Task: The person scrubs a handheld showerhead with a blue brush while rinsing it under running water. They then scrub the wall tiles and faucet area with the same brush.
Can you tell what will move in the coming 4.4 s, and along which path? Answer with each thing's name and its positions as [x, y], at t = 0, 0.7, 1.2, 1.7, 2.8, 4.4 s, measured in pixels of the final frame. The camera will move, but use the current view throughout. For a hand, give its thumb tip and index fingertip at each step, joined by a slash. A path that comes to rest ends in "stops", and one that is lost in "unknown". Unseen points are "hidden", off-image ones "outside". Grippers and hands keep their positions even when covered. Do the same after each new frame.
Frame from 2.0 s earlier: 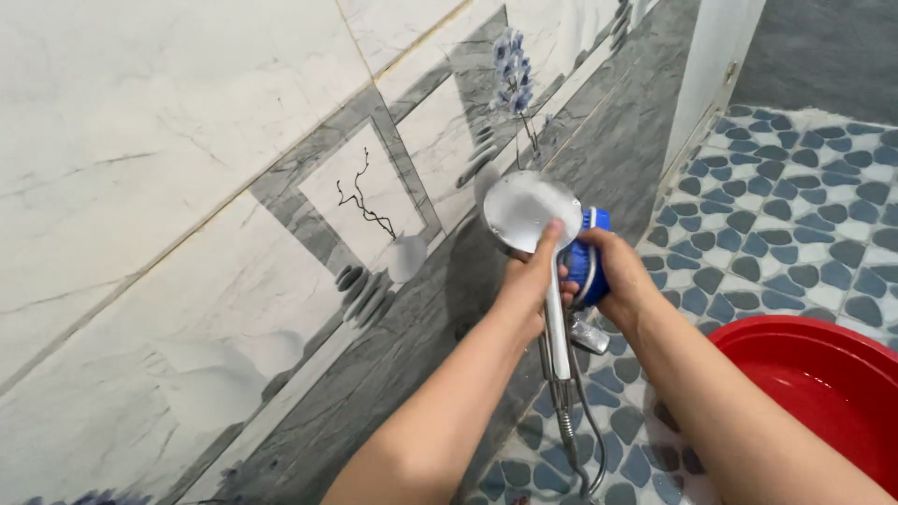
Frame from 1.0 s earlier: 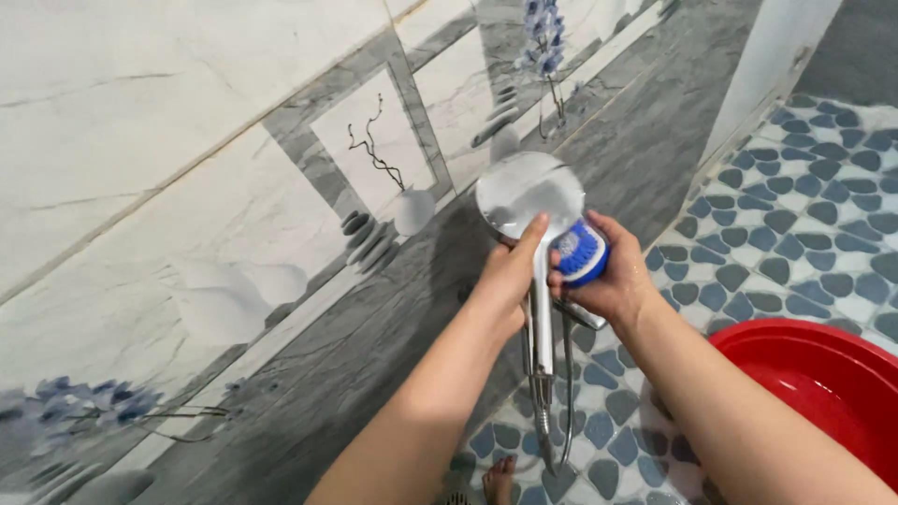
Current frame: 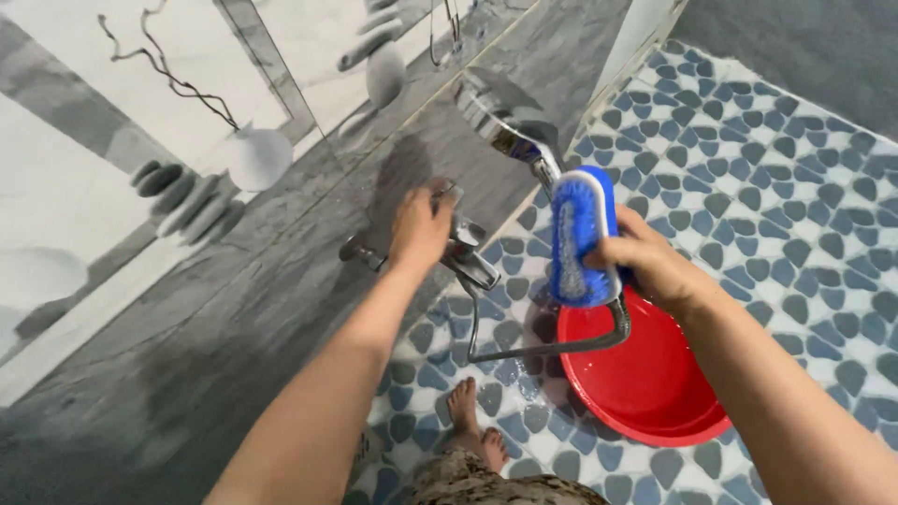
chrome handheld showerhead: [522, 137] [529, 81] outside [12, 51] outside hidden
blue scrub brush: [584, 236] [572, 193] [542, 60] [390, 267] [251, 232] outside
left hand: [456, 186]/[446, 193] [420, 197]/[409, 196] outside outside outside [508, 127]/[513, 125]
right hand: [580, 273]/[564, 222] [565, 230]/[557, 179] [534, 111]/[508, 33] [408, 282]/[345, 239] [238, 292]/[197, 200] outside

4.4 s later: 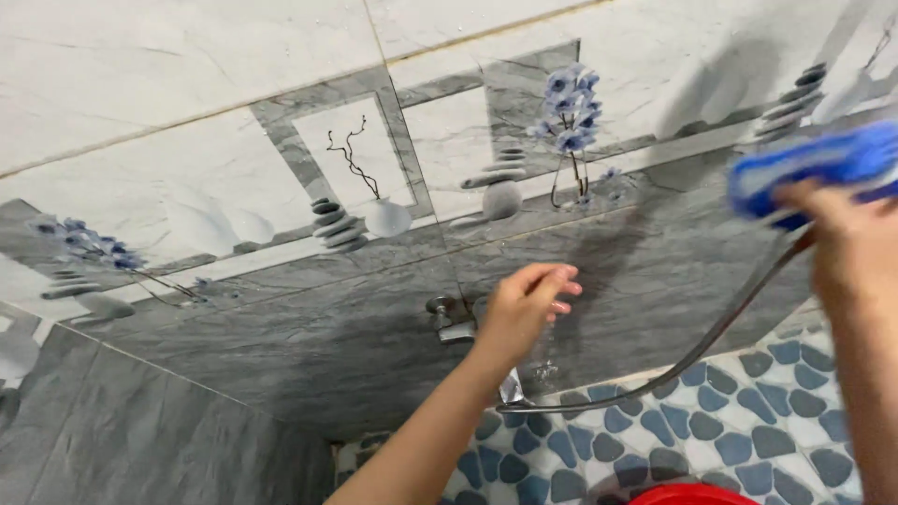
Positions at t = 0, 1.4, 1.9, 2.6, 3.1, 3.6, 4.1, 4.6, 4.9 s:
chrome handheld showerhead: hidden outside outside [335, 366] [420, 283] [433, 285] [440, 297] [441, 307] [447, 309]
blue scrub brush: [814, 171] outside [390, 455] [515, 410] [643, 298] [573, 251] [544, 250] [548, 268] [548, 271]
left hand: [558, 272]/[573, 273] outside [238, 484]/[240, 502] [363, 346]/[372, 351] [420, 263]/[437, 273] [427, 266]/[450, 297] [431, 291]/[441, 301] [441, 292]/[453, 315] [454, 301]/[455, 317]
right hand: [738, 222]/[821, 169] outside [394, 493]/[358, 424] [514, 429]/[471, 390] [638, 310]/[616, 303] [546, 261]/[564, 245] [531, 269]/[551, 249] [535, 287]/[558, 267] [530, 293]/[555, 276]

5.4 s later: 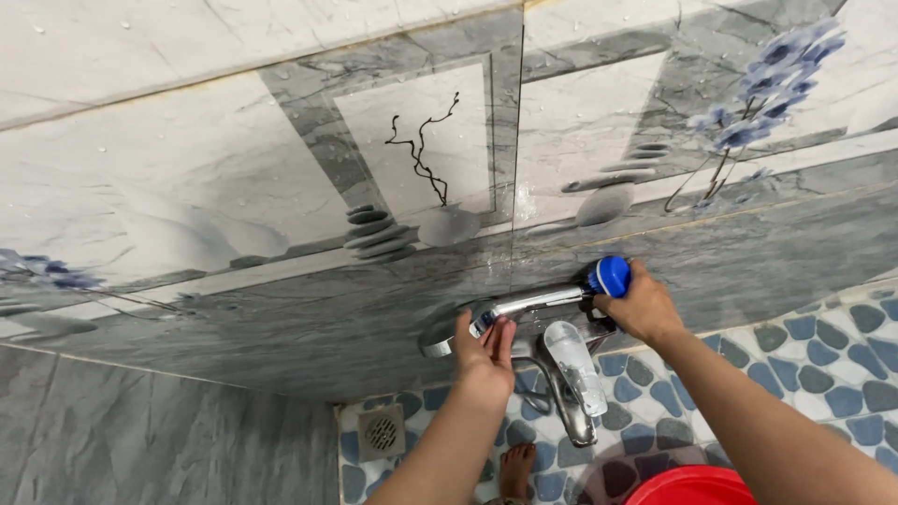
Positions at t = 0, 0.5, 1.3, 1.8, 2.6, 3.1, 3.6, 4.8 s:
blue scrub brush: [609, 276] [616, 289] [663, 324] [761, 370] [582, 288] [310, 164] [283, 225] hidden
left hand: [473, 310]/[491, 326] [480, 312]/[494, 324] [481, 312]/[491, 328] [462, 331]/[488, 343] outside outside/[327, 489] [280, 477]/[304, 460] [290, 433]/[313, 415]
right hand: [593, 299]/[621, 274] [587, 311]/[606, 290] [634, 327]/[656, 309] [757, 349]/[755, 349] unknown

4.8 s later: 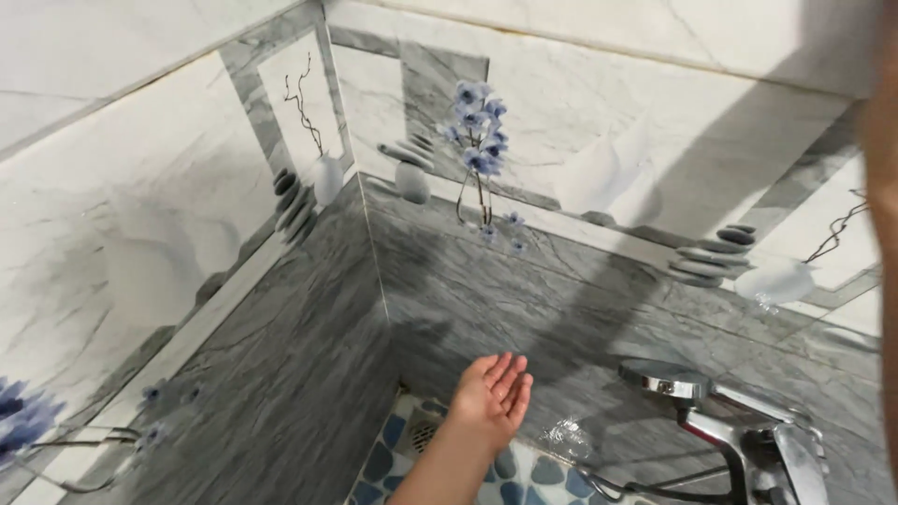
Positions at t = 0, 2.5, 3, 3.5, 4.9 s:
left hand: [496, 355]/[512, 355] [747, 145]/[778, 31] [735, 145]/[771, 37] [679, 166]/[738, 69] [564, 226]/[543, 140]

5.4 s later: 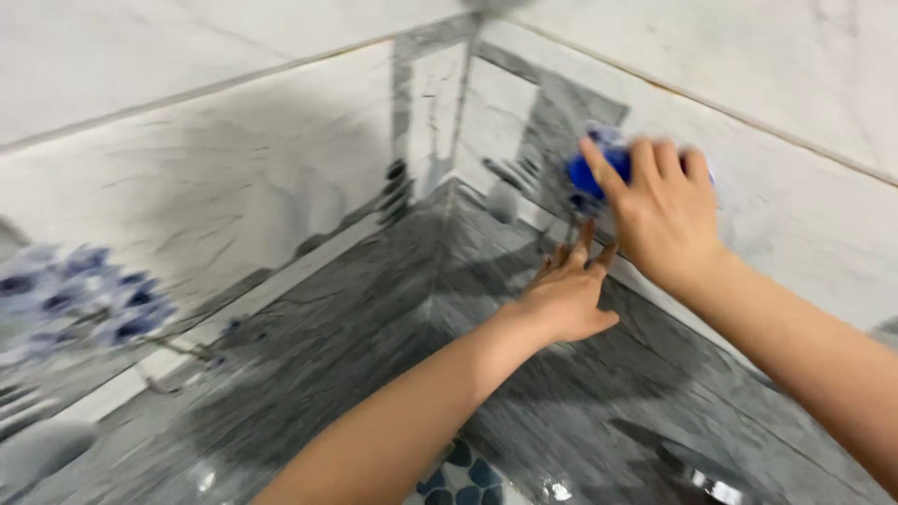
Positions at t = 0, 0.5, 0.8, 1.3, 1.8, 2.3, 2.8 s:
blue scrub brush: [610, 170] [678, 240] outside outside outside outside outside
left hand: [615, 317]/[616, 243] [619, 320]/[605, 272] [722, 342]/[764, 295] outside outside outside outside
right hand: [632, 184]/[591, 134] [704, 258]/[654, 204] outside outside outside outside outside

